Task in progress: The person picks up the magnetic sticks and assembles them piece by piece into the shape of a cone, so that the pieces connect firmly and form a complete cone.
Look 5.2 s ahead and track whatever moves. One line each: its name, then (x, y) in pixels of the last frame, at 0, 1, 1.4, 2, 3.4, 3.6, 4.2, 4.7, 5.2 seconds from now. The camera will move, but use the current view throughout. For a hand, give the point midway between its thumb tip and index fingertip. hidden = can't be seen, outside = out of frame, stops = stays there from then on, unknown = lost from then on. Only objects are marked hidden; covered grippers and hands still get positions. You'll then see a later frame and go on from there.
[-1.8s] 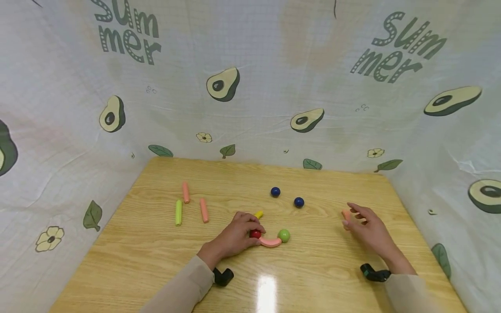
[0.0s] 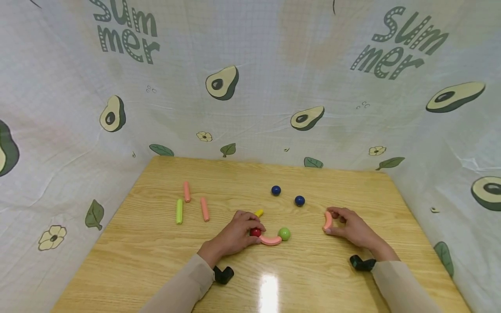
curved pink magnetic stick: (329, 220) (326, 220) (309, 223) (298, 223) (291, 223) (291, 223) (288, 223) (281, 224) (280, 224)
right hand: (329, 221) (326, 221) (309, 226) (297, 226) (292, 225) (292, 223) (289, 221) (281, 222) (279, 222)

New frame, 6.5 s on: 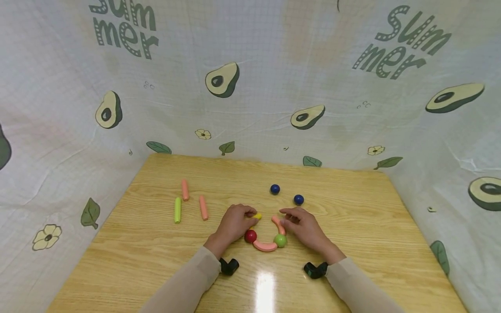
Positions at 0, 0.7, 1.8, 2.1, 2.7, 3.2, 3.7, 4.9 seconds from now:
dark blue magnetic ball: (298, 200) (298, 200) (288, 201) (279, 205) (267, 213) stops
right hand: (282, 219) (305, 198) (289, 202) (279, 208) (266, 217) (267, 216) (276, 222) (265, 217)

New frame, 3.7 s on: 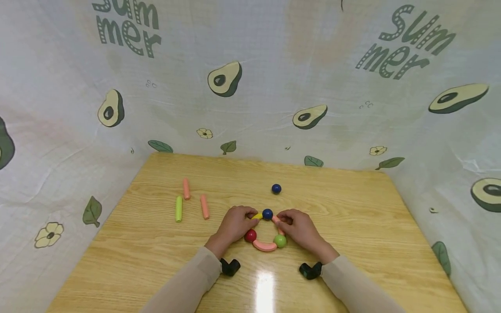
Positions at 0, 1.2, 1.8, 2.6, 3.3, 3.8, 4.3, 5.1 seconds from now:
curved pink magnetic stick: (279, 224) hidden hidden (277, 223) (272, 214) stops
curved pink magnetic stick: (265, 247) (265, 247) (265, 247) (265, 247) (272, 240) stops
curved yellow magnetic stick: (257, 217) (256, 217) (256, 217) (254, 219) (251, 219) (250, 219) (250, 219) (248, 223)
green magnetic ball: (280, 241) (280, 241) (280, 241) (280, 242) (281, 227) stops
dark blue magnetic ball: (267, 214) (267, 213) (266, 214) (266, 215) (258, 211) stops
left hand: (260, 219) (259, 220) (259, 220) (257, 225) (258, 241) stops
right hand: (278, 222) (266, 217) (265, 216) (279, 227) stops

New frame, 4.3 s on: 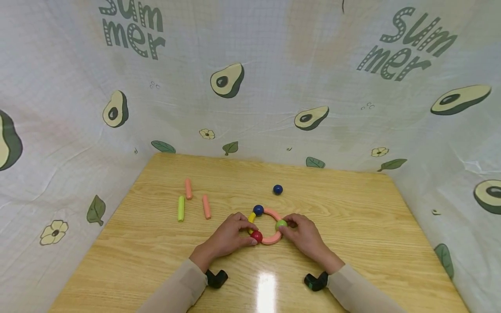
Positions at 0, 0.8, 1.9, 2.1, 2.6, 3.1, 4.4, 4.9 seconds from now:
straight pink magnetic stick: (207, 206) (207, 206) (207, 206) (207, 205) (212, 203) (217, 202) (256, 199) (256, 200)
left hand: (259, 240) (259, 241) (212, 201) (212, 204) (210, 205) (213, 202) (258, 202) (259, 208)

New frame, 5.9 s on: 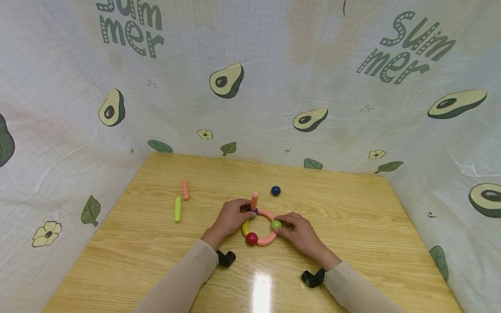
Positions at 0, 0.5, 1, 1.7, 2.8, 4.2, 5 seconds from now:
curved pink magnetic stick: (267, 213) (267, 213) (269, 214) (274, 217) stops
curved pink magnetic stick: (268, 240) (268, 240) (264, 240) (260, 239) (255, 240) stops
curved yellow magnetic stick: (245, 227) (245, 227) (246, 219) (252, 213) stops
red magnetic ball: (251, 238) (251, 238) (249, 235) (248, 228) stops
green magnetic ball: (276, 225) (276, 226) (276, 229) (276, 232) (272, 239) stops
dark blue magnetic ball: (254, 211) (254, 211) (257, 210) (263, 210) (267, 213) stops
straight pink magnetic stick: (254, 201) (256, 201) (259, 199) (267, 198) (271, 202) stops
straight lime green magnetic stick: (178, 209) (178, 209) (178, 209) (178, 209) (178, 209) (176, 198) (227, 202)
left hand: (257, 211) (246, 208) (236, 207) (249, 228) (210, 208) (172, 201) (229, 205)
right hand: (276, 227) (276, 229) (276, 230) (275, 236) (272, 243) stops

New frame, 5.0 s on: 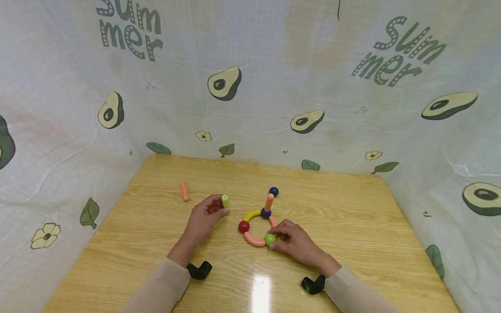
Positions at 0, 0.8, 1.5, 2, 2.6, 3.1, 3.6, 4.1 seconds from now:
curved pink magnetic stick: (272, 221) (272, 221) (273, 223) (274, 231) (272, 237) (270, 240) (262, 241) (257, 241)
curved pink magnetic stick: (254, 241) (254, 241) (252, 240) (250, 239) (246, 238) (243, 236) (242, 222) (243, 218)
curved yellow magnetic stick: (252, 214) (252, 214) (253, 213) (256, 214) (258, 215) (260, 216) (265, 215) (266, 216)
red magnetic ball: (243, 226) (243, 226) (244, 225) (245, 223) (245, 221) (246, 220) (251, 211) (254, 210)
green magnetic ball: (270, 239) (270, 239) (268, 241) (265, 243) (260, 246) (256, 247) (246, 237) (242, 233)
dark blue magnetic ball: (265, 213) (265, 213) (267, 214) (269, 216) (271, 221) (271, 223) (272, 229) (271, 231)
straight pink magnetic stick: (269, 203) (269, 203) (270, 204) (272, 206) (275, 210) (275, 213) (276, 218) (274, 221)
straight lime green magnetic stick: (225, 203) (244, 214) (243, 214) (244, 211) (246, 208) (246, 207) (254, 200) (256, 199)
left hand: (227, 206) (247, 218) (246, 227) (246, 225) (244, 222) (246, 236) (242, 228) (241, 223)
right hand: (270, 244) (270, 244) (273, 237) (276, 217) (274, 221) (273, 225) (274, 232) (272, 234)

